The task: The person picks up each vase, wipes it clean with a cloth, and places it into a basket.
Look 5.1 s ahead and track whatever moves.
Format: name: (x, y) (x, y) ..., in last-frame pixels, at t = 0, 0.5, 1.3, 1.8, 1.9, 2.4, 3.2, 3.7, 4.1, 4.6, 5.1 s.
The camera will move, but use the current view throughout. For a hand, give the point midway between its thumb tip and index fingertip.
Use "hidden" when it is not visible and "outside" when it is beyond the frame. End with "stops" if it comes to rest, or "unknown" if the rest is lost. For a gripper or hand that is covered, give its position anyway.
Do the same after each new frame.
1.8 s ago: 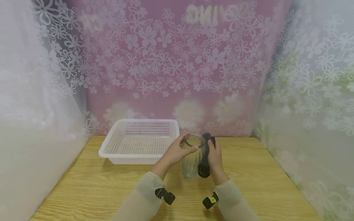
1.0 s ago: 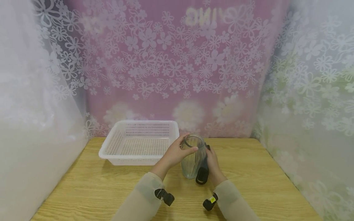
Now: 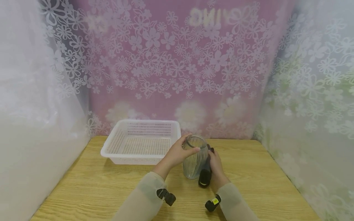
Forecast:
dark gray folded cloth: (206, 168) (212, 158) (213, 151) (206, 150) (205, 150) (204, 150) (207, 155) (206, 161) (205, 166) (204, 169) (208, 165)
right hand: (213, 148) (222, 139) (224, 132) (215, 135) (214, 135) (214, 134) (218, 137) (215, 143) (212, 147) (210, 148) (216, 147)

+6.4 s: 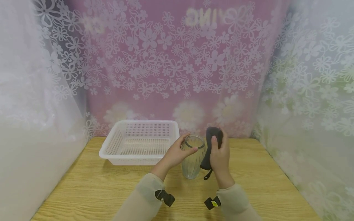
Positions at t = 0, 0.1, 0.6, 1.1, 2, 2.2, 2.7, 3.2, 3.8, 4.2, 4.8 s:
dark gray folded cloth: (210, 149) (209, 149) (202, 149) (203, 149) (205, 157) (205, 159) (204, 164) (204, 168) (204, 169) (206, 164) (210, 154)
right hand: (220, 130) (218, 131) (211, 132) (212, 132) (216, 138) (215, 141) (212, 146) (210, 148) (210, 149) (215, 147) (221, 136)

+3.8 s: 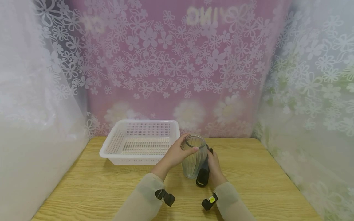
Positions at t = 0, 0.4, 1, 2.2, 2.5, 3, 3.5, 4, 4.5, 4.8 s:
dark gray folded cloth: (204, 169) (207, 164) (211, 154) (202, 149) (201, 150) (204, 150) (207, 154) (206, 159) (205, 165) (204, 167)
right hand: (210, 148) (216, 146) (222, 136) (211, 133) (210, 133) (212, 131) (216, 134) (215, 140) (213, 146) (212, 147)

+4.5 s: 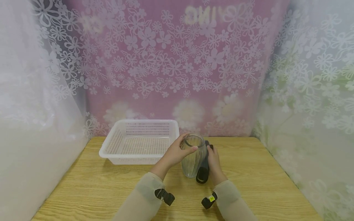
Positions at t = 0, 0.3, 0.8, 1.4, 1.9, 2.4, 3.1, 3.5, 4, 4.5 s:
dark gray folded cloth: (204, 164) (203, 166) (203, 168) (207, 164) (211, 159) (214, 155) (215, 154) (215, 153) (214, 149) (209, 145)
right hand: (212, 145) (212, 146) (210, 148) (216, 146) (224, 141) (226, 138) (227, 135) (227, 133) (226, 130) (217, 126)

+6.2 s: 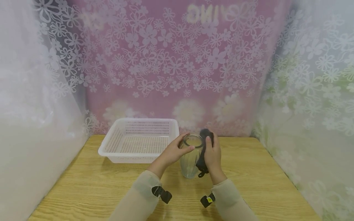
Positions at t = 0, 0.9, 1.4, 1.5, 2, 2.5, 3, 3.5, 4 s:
dark gray folded cloth: (204, 151) (204, 160) (203, 165) (203, 165) (203, 168) (202, 168) (206, 165) (211, 156) (210, 148)
right hand: (212, 132) (211, 141) (209, 144) (209, 144) (206, 146) (207, 147) (213, 147) (221, 136) (219, 129)

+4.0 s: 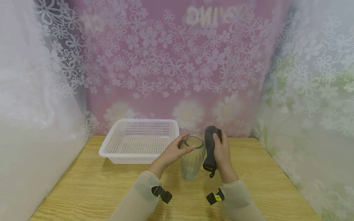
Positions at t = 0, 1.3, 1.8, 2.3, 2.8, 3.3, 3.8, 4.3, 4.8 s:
dark gray folded cloth: (210, 149) (198, 149) (202, 149) (204, 153) (204, 159) (203, 166) (202, 169) (203, 169) (207, 162)
right hand: (219, 129) (205, 132) (209, 132) (212, 134) (212, 139) (208, 145) (206, 148) (206, 149) (214, 144)

